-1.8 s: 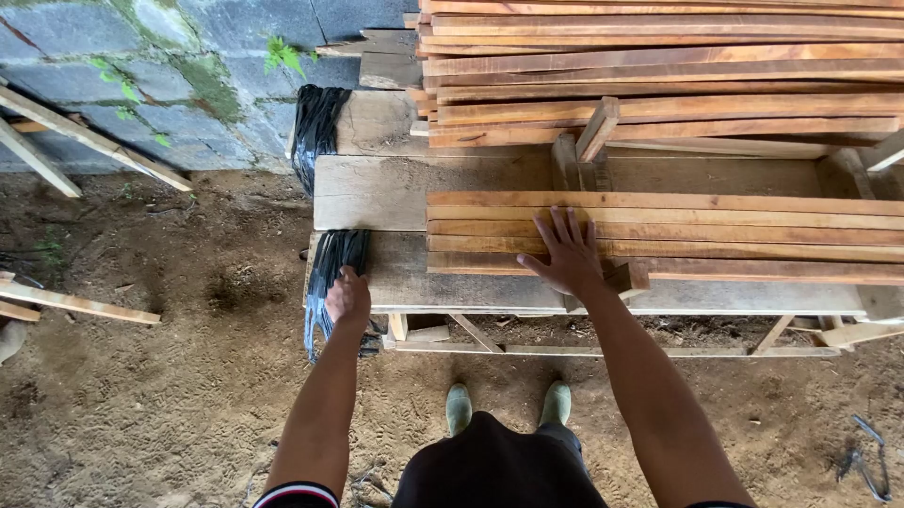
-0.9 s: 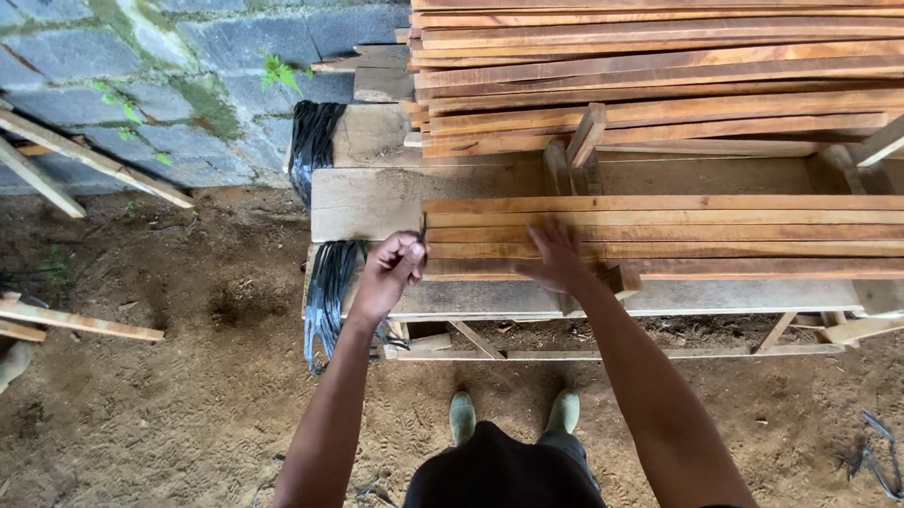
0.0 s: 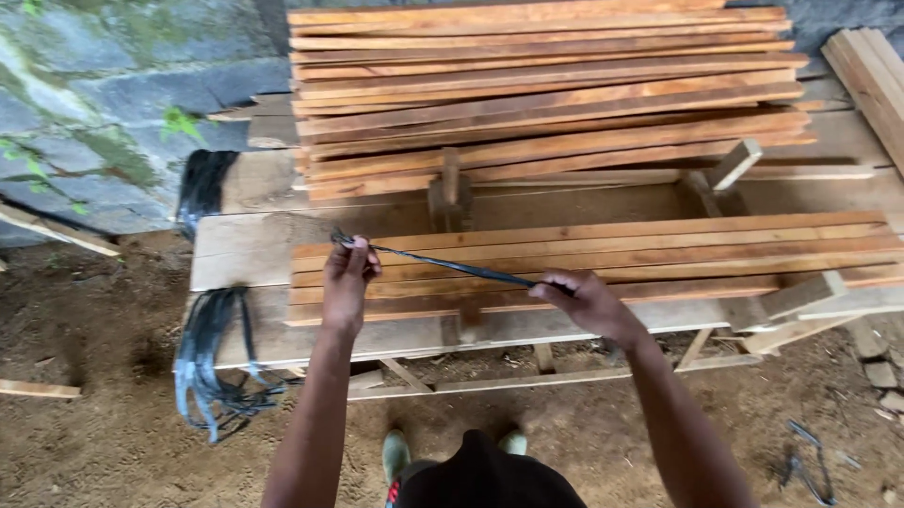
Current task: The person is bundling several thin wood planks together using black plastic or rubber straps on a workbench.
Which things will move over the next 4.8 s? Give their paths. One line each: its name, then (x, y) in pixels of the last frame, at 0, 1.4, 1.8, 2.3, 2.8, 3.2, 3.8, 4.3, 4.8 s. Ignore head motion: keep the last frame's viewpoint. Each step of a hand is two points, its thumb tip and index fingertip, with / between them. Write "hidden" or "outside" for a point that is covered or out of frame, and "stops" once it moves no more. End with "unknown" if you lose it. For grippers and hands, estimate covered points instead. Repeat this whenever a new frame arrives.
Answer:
black plastic strap: (487, 274) (607, 242) (606, 231) (594, 218) (627, 192) (626, 208) (655, 220) (633, 214) (610, 219)
left hand: (359, 239)/(367, 247) (543, 218)/(545, 224) (508, 205)/(511, 209) (427, 202)/(435, 207) (538, 198)/(540, 203) (497, 204)/(502, 210) (501, 227)/(503, 227) (508, 232)/(505, 222) (527, 343)/(538, 320)
right hand: (537, 290)/(536, 303) (566, 249)/(572, 216) (616, 231)/(606, 236) (683, 230)/(679, 236) (563, 208)/(548, 173) (567, 214)/(564, 223) (564, 223)/(561, 221) (518, 218)/(520, 222) (519, 231)/(516, 238)

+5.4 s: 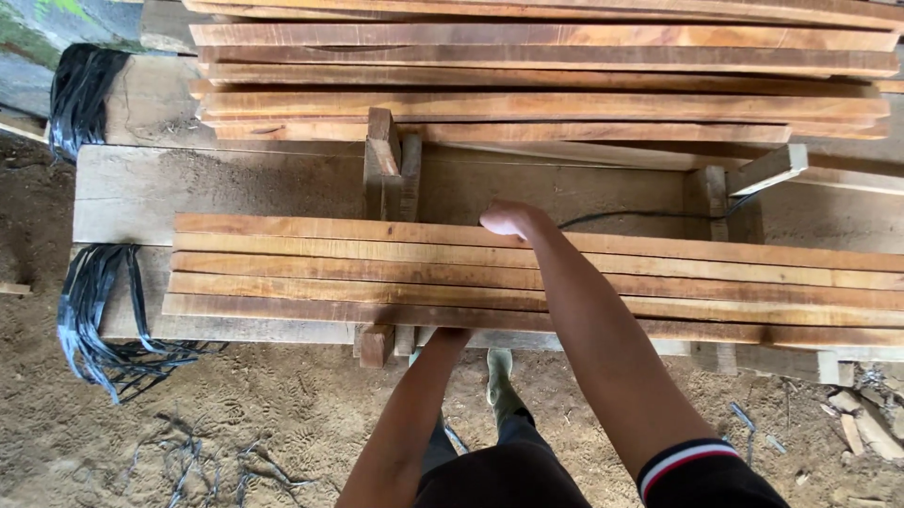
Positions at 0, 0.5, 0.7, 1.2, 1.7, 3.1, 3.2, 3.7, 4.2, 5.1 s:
black plastic strap: (593, 217) (486, 217) (501, 227) (526, 323) (463, 271) (454, 259) (457, 260) (446, 263) (449, 276) (451, 224)
left hand: (483, 335)/(482, 326) (472, 330)/(475, 326) (479, 338)/(478, 333) (470, 355)/(475, 352) (429, 350)/(445, 338) (457, 208)/(459, 212) (466, 203)/(460, 206) (446, 203)/(446, 205) (443, 207)/(458, 185) (462, 213)/(460, 215)
right hand: (492, 228)/(494, 229) (481, 220)/(484, 219) (488, 234)/(489, 238) (515, 277)/(502, 286) (483, 255)/(472, 244) (465, 212)/(463, 211) (467, 206)/(457, 211) (478, 214)/(467, 215) (511, 193)/(503, 198) (472, 204)/(460, 211)

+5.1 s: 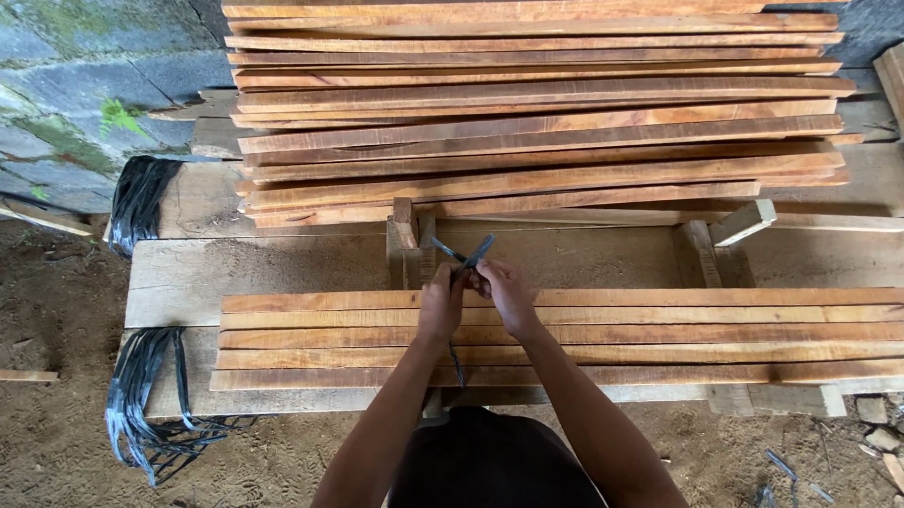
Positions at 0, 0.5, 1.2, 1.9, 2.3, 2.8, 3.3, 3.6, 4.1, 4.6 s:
black plastic strap: (460, 282) (481, 311) (473, 306) (474, 295) (467, 315) (467, 320) (463, 331) (468, 325) (469, 320) (468, 314)
left hand: (470, 272)/(469, 274) (487, 288)/(496, 296) (471, 280)/(471, 278) (486, 289)/(485, 309) (470, 282)/(465, 280) (477, 286)/(472, 289) (466, 289)/(469, 300) (469, 280)/(482, 301) (458, 270)/(465, 276) (477, 276)/(474, 272)
right hand: (478, 264)/(468, 270) (493, 250)/(497, 260) (475, 262)/(477, 285) (489, 243)/(473, 248) (484, 272)/(486, 268) (475, 271)/(478, 282) (484, 296)/(477, 294) (484, 289)/(471, 279) (485, 297)/(484, 295) (460, 253)/(477, 263)

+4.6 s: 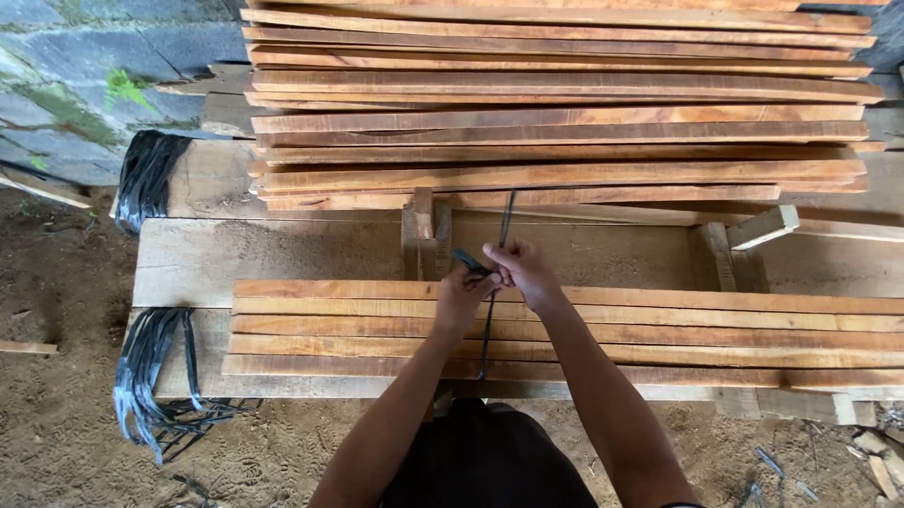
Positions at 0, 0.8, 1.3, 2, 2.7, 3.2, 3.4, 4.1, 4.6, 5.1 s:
left hand: (501, 273)/(498, 268) (486, 271)/(489, 276) (480, 271)/(480, 297) (467, 252)/(476, 279) (482, 279)/(484, 305) (489, 278)/(487, 307) (470, 274)/(475, 302) (488, 277)/(483, 303) (493, 279)/(496, 298) (464, 267)/(483, 280)
right hand: (485, 248)/(501, 259) (487, 267)/(493, 268) (495, 251)/(502, 257) (482, 235)/(487, 246) (472, 245)/(488, 241) (475, 250)/(478, 258) (471, 239)/(474, 246) (477, 238)/(486, 253) (482, 257)/(484, 261) (489, 236)/(486, 255)

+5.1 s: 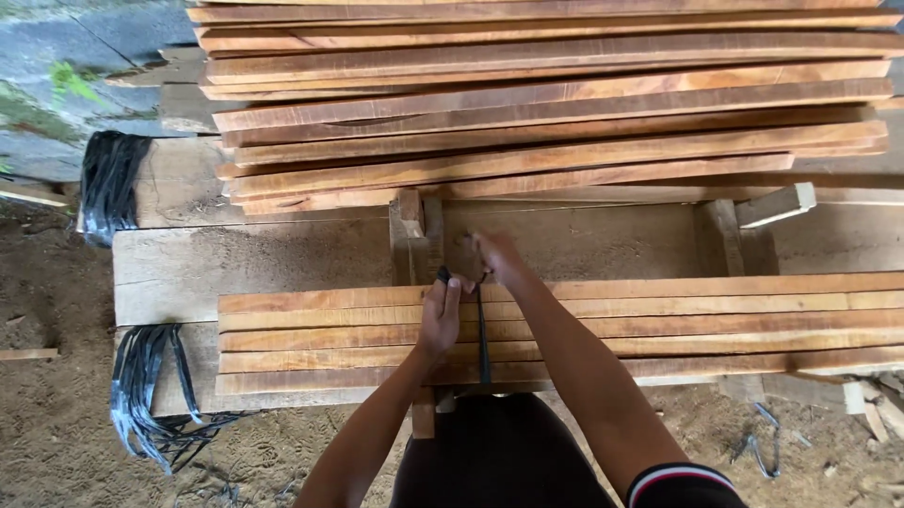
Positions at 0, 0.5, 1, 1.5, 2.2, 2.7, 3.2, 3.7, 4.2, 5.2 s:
left hand: (452, 277)/(474, 288) (465, 280)/(477, 292) (438, 265)/(461, 280) (473, 284)/(470, 314) (472, 277)/(479, 291) (490, 305)/(490, 314) (469, 270)/(468, 291) (488, 304)/(488, 315) (473, 276)/(477, 299) (470, 265)/(469, 289)
right hand: (478, 230)/(476, 249) (475, 250)/(487, 267) (484, 222)/(488, 236) (468, 221)/(478, 232) (464, 225)/(466, 243) (460, 231)/(461, 249) (466, 219)/(465, 235) (465, 222)/(469, 244) (465, 218)/(467, 235) (497, 213)/(498, 224)

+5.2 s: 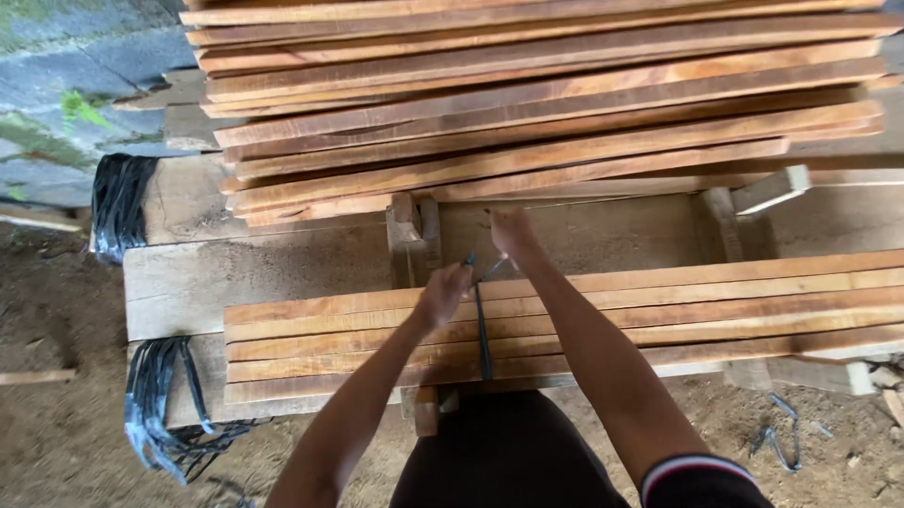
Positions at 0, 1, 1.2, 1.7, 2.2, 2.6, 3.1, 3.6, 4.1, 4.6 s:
left hand: (469, 268)/(470, 291) (437, 254)/(459, 265) (464, 285)/(452, 284) (463, 271)/(469, 287) (479, 288)/(472, 293) (481, 289)/(474, 280) (472, 282)/(466, 289) (472, 286)/(469, 282) (469, 298)/(456, 286) (470, 290)/(451, 294)
right hand: (495, 216)/(497, 227) (484, 311)/(470, 289) (481, 309)/(469, 284) (479, 323)/(468, 290) (509, 295)/(498, 261) (487, 279)/(480, 243) (474, 273)/(469, 251) (479, 299)/(474, 287) (478, 296)/(473, 288) (476, 290)/(475, 290)

